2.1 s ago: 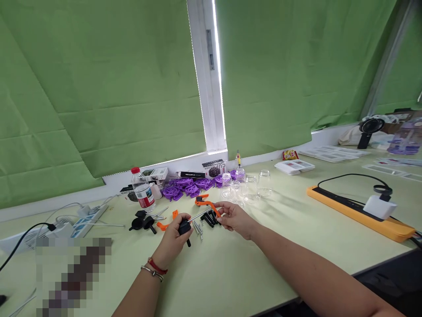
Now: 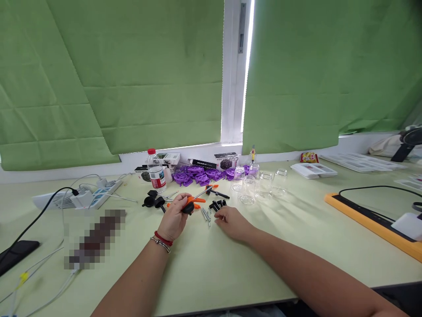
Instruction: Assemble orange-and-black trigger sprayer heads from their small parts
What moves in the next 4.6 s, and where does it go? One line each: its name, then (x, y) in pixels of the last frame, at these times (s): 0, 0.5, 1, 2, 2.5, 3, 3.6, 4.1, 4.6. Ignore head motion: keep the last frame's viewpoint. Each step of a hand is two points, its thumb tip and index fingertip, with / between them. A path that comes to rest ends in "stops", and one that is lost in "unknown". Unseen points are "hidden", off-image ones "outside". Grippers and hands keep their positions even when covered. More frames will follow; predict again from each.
black sprayer body with thin tube: (188, 208) (186, 206) (187, 206) (190, 206) (206, 217) (211, 224) (213, 231) (198, 210) (203, 214)
orange trigger lever: (194, 200) (191, 199) (192, 199) (194, 200) (207, 208) (216, 215) (216, 224) (202, 202) (209, 204)
left hand: (189, 196)/(191, 195) (183, 194)/(191, 195) (183, 194)/(191, 194) (183, 194)/(193, 195) (201, 204)/(212, 202) (209, 214)/(218, 209) (211, 219)/(218, 222) (196, 202)/(202, 197) (199, 212)/(204, 201)
right hand: (218, 219)/(215, 219) (213, 223)/(210, 226) (214, 220)/(208, 222) (217, 212)/(212, 213) (223, 202)/(220, 202) (224, 207)/(221, 202) (215, 218)/(212, 217) (217, 207)/(220, 215) (209, 225)/(213, 232)

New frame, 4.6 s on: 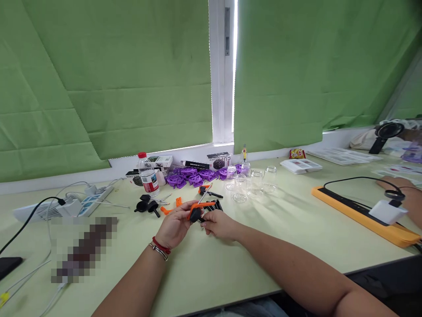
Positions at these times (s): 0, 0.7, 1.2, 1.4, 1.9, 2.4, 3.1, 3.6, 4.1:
black sprayer body with thin tube: (196, 215) (189, 216) (185, 213) (184, 213) (184, 214) (185, 215) (184, 211) (185, 206) (187, 198)
orange trigger lever: (201, 205) (194, 200) (188, 199) (186, 199) (186, 199) (187, 199) (189, 201) (188, 197) (183, 199)
black nozzle tube: hidden hidden (221, 202) (221, 199) (207, 213) (206, 215) (208, 215) (205, 215) (200, 212)
left hand: (192, 213)/(196, 202) (192, 200)/(189, 212) (185, 199)/(183, 210) (184, 198)/(182, 210) (183, 198)/(185, 208) (186, 199)/(187, 208) (197, 217)/(190, 209) (182, 200)/(180, 201) (189, 202)/(188, 192)
right hand: (202, 225)/(207, 232) (214, 199)/(216, 207) (224, 208)/(224, 206) (224, 204)/(223, 203) (207, 216)/(203, 215) (207, 218)/(205, 217) (206, 220)/(205, 218) (205, 219)/(205, 219) (200, 219)/(201, 217)

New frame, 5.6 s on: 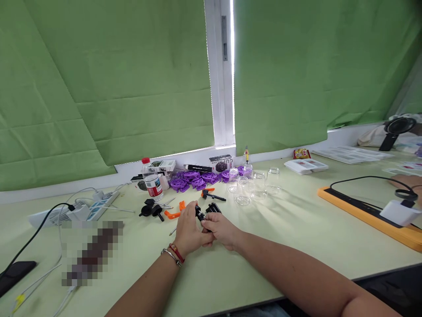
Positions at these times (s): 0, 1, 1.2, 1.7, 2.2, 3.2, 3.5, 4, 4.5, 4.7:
black sprayer body with thin tube: (198, 212) (192, 211) (192, 212) (193, 214) (193, 216) (193, 220) stops
left hand: (209, 234)/(198, 203) (206, 228)/(193, 203) (207, 230)/(194, 203) (207, 232)/(196, 205) (206, 233)/(200, 208) (206, 237)/(204, 214) stops
right hand: (200, 223)/(205, 226) (208, 217)/(208, 218) (209, 219)/(209, 219) (210, 219)/(209, 220) (203, 216)/(204, 217) (204, 224)/(201, 226) stops

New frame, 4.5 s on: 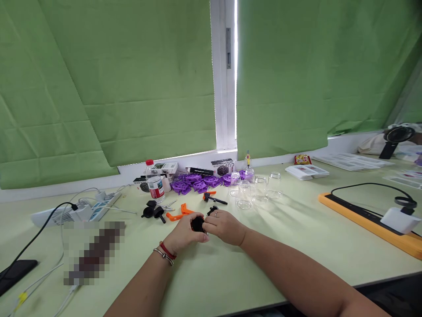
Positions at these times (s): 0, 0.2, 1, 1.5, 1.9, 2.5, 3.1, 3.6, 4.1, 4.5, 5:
black sprayer body with thin tube: (197, 224) (196, 224) (198, 223) (198, 223) (197, 222) (198, 223) (198, 224) (198, 225) (197, 224) (183, 212) (167, 206)
orange trigger lever: hidden hidden hidden hidden hidden hidden hidden hidden hidden (193, 214) (169, 219)
left hand: (207, 240)/(207, 219) (206, 239)/(206, 219) (210, 242)/(208, 218) (208, 239)/(205, 216) (209, 239)/(205, 218) (208, 239)/(205, 219) (209, 241)/(206, 220) (209, 242)/(207, 222) (207, 238)/(204, 219) (196, 218)/(189, 206) (172, 206)/(171, 198)
right hand: (207, 227)/(207, 230) (207, 227)/(205, 229) (206, 227)/(207, 229) (207, 226)/(205, 228) (205, 228)/(206, 229) (205, 229)/(206, 228) (206, 230)/(207, 232) (205, 229)/(211, 232) (205, 229)/(207, 230) (205, 237)/(204, 239) (175, 239)/(175, 243)

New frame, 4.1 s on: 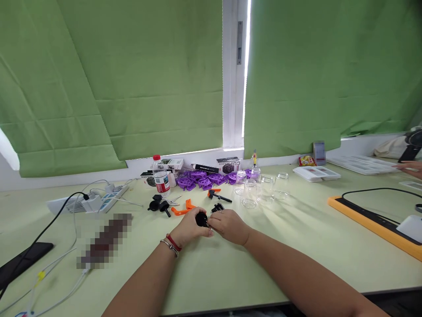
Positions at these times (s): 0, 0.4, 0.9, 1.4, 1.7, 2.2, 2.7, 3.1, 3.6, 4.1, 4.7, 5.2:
black sprayer body with thin tube: (201, 219) (188, 207) (173, 200) (180, 204) (179, 205) (211, 230) (214, 234) stops
orange trigger lever: hidden (198, 210) (174, 213) (174, 216) (174, 217) (200, 240) stops
left hand: (211, 234)/(208, 215) (201, 213)/(194, 201) (178, 201)/(176, 193) (176, 199)/(183, 196) (175, 197)/(183, 198) (208, 211)/(216, 224) (212, 214)/(219, 225) stops
right hand: (210, 225)/(212, 226) (209, 232)/(208, 235) (179, 233)/(180, 236) (183, 234)/(183, 234) (187, 231)/(187, 231) (216, 218)/(214, 223) (217, 222)/(215, 226) (217, 223)/(215, 228) (216, 225)/(214, 228) (215, 231)/(214, 228) (217, 234)/(218, 226) (219, 235)/(221, 226)

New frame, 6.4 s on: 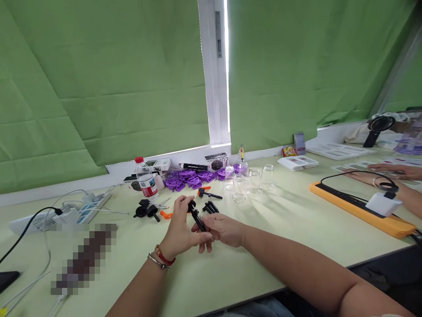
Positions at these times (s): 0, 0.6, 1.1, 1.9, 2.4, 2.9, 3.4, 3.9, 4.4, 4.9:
black sprayer body with thin tube: (193, 208) (196, 210) (205, 182) (209, 189) (208, 190) (208, 190) (208, 190) (208, 190) (208, 190) hidden
orange trigger lever: hidden hidden (211, 179) (215, 188) (216, 189) (216, 189) (216, 189) (216, 189) (216, 189) hidden
black nozzle tube: (200, 225) (204, 226) (213, 187) hidden hidden hidden (212, 197) (212, 197) (212, 197) hidden
black sprayer body with thin tube: hidden hidden hidden (152, 212) (151, 211) (147, 212) (161, 208) (152, 209) (149, 208) (176, 211)
orange trigger lever: (168, 216) (168, 216) (168, 216) (168, 216) (168, 216) (168, 216) (168, 216) (168, 216) (165, 225) (212, 189)
left hand: (208, 234)/(196, 197) (212, 235)/(198, 198) (159, 200)/(161, 204) (152, 205)/(150, 207) (158, 215)/(148, 208) (153, 211)/(148, 210) (160, 207)/(160, 200) (150, 201)/(151, 203) (145, 202)/(151, 202) (184, 208)/(183, 200)
right hand: (203, 216)/(196, 236) (200, 220)/(199, 230) (218, 190)/(218, 195) (222, 198)/(216, 199) (212, 198)/(210, 200) (209, 201)/(208, 208) (211, 206)/(207, 210) (193, 217)/(188, 220) (178, 230)/(174, 227) (218, 192)/(214, 191)

